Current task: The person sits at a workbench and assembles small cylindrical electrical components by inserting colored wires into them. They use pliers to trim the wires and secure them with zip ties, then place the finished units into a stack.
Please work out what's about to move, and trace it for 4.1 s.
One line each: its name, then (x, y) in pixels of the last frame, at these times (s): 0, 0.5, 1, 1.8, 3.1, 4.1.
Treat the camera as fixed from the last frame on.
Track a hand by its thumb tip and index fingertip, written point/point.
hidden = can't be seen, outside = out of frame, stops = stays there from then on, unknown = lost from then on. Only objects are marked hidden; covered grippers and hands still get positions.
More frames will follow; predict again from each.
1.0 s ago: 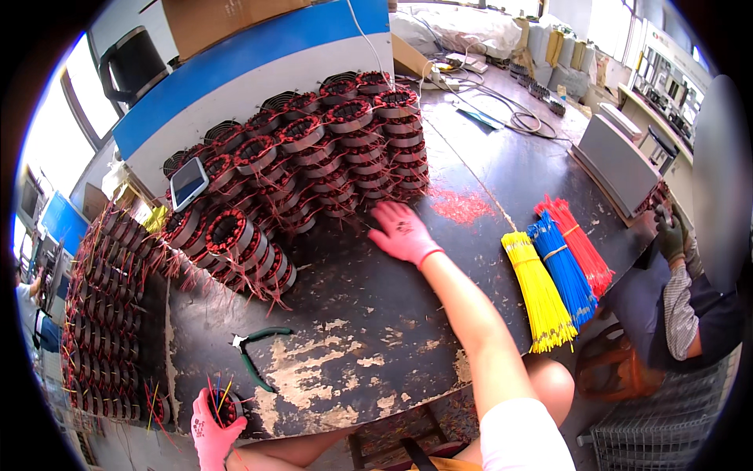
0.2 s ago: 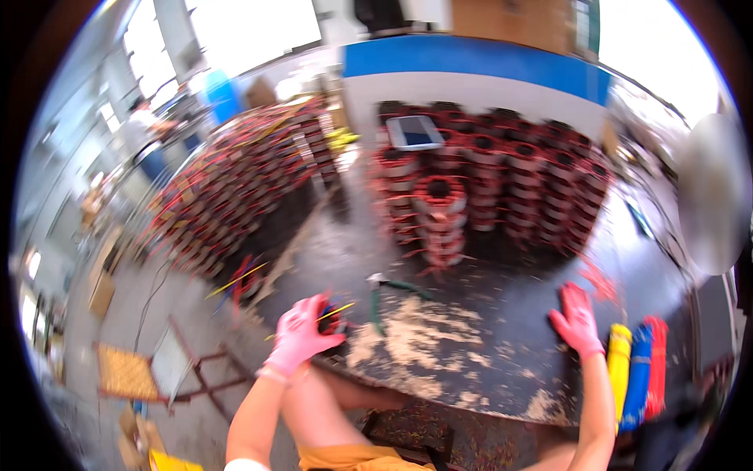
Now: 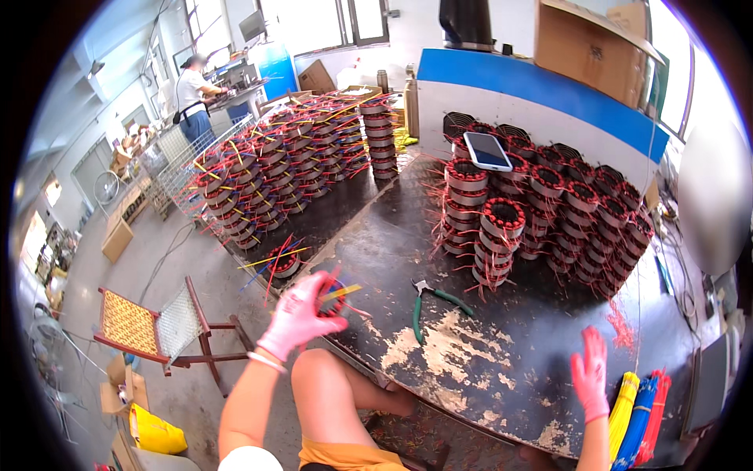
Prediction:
wound motor stator with colored lead wires: (329, 299) (278, 258) stops
motor stator with red copper windings: (502, 218) (502, 218) (502, 218) (502, 218) (499, 208) (460, 382)
left hand: (339, 323)/(323, 276) (283, 271)/(271, 232) (287, 272)/(271, 231) (284, 280)/(276, 230) (425, 365)/(436, 341) (451, 406)/(467, 393)
right hand: (570, 358)/(582, 333) (517, 394)/(531, 365) (520, 393)/(531, 366) unknown

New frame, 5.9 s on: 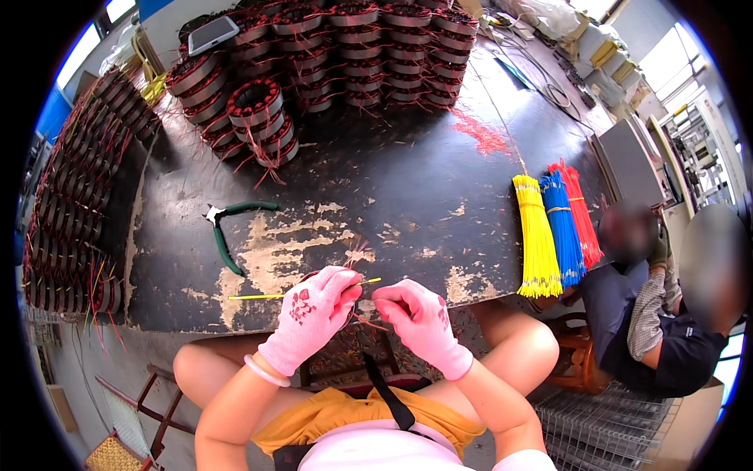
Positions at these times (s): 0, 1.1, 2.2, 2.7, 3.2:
left hand: (352, 294)/(354, 279) (363, 300)/(363, 290) (362, 301)/(367, 293) stops
right hand: (381, 302)/(377, 294) (381, 298)/(383, 267) (381, 303)/(376, 307) (393, 287)/(399, 283) (398, 302)/(403, 308)

